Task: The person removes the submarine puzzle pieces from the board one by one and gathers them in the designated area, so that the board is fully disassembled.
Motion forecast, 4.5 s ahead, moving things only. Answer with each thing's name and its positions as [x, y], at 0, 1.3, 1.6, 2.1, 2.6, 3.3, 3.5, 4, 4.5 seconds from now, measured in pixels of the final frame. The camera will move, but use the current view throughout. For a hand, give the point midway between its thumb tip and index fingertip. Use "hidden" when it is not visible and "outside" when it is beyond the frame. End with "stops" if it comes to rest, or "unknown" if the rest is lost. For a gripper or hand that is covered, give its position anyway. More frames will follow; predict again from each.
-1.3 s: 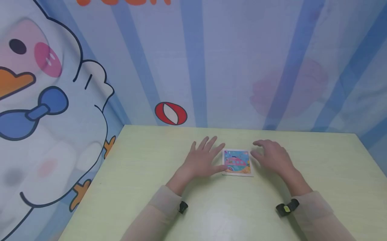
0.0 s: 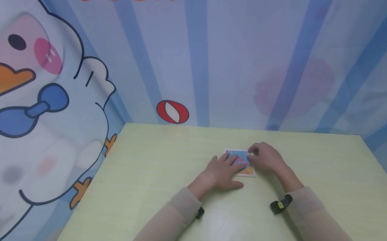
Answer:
light blue corner puzzle piece: [246, 154] [246, 155] [246, 154] [251, 152] [277, 155] [291, 158] stops
right hand: [243, 151] [244, 151] [244, 150] [250, 147] [272, 148] [285, 151] [286, 151] [283, 150] [258, 150]

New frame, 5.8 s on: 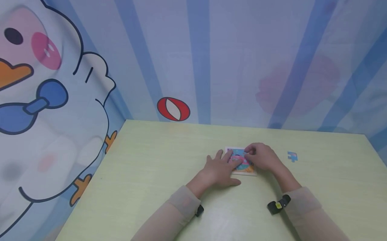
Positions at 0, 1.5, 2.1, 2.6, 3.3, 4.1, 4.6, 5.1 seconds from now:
blue edge puzzle piece with two tabs: [240, 153] [267, 149] [279, 152] stops
right hand: [241, 151] [265, 147] [277, 149] [278, 150] [264, 149] [234, 152] [232, 152] [231, 152]

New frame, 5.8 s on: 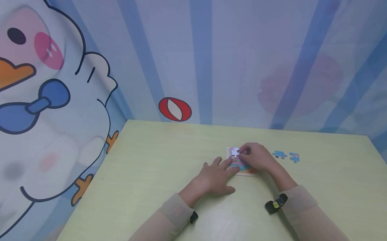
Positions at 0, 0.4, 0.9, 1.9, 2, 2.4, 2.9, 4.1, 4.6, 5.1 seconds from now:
blue and purple corner puzzle piece: [235, 152] [250, 149] [264, 152] [267, 153] stops
pink and blue puzzle piece with dark spot: [250, 161] [250, 161] [250, 161] [250, 161] [250, 161] [250, 161] [250, 161] [250, 161] [253, 160] [267, 159]
right hand: [235, 151] [247, 149] [260, 151] [267, 151] [265, 152] [252, 156] [247, 159] [249, 156] [251, 154] [264, 153]

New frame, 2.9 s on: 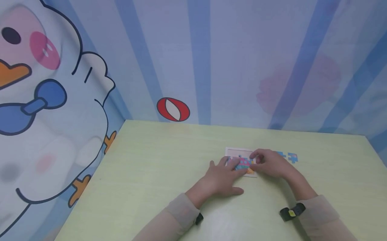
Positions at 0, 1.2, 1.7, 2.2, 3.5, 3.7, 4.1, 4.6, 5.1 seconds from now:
pink and blue puzzle piece with dark spot: [249, 161] [249, 161] [251, 160] [265, 159] [294, 167] stops
right hand: [245, 159] [247, 156] [250, 154] [263, 153] [288, 161] [288, 161] [284, 157] [264, 155] [242, 155]

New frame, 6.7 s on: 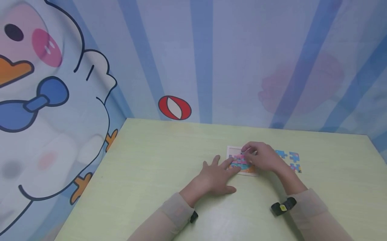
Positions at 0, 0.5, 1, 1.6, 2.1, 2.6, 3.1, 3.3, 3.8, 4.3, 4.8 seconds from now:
pink submarine center puzzle piece: [241, 159] [254, 157] [271, 161] [281, 165] stops
right hand: [239, 151] [249, 149] [265, 152] [275, 157] [275, 157] [267, 154] [247, 153] [241, 154] [231, 155] stops

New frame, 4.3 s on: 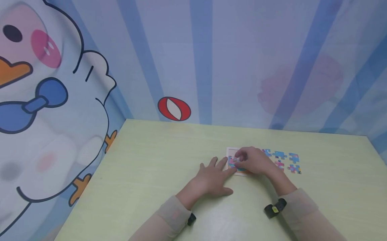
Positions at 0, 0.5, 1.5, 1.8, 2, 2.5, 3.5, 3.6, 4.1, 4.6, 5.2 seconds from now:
pink and lavender edge puzzle piece: [232, 160] [233, 159] [246, 155] [257, 155] [262, 156] [267, 161] [264, 162] hidden hidden hidden hidden
right hand: [231, 158] [232, 156] [246, 150] [256, 150] [260, 151] [264, 156] [257, 159] [254, 160] [245, 164] [245, 165] [248, 161]

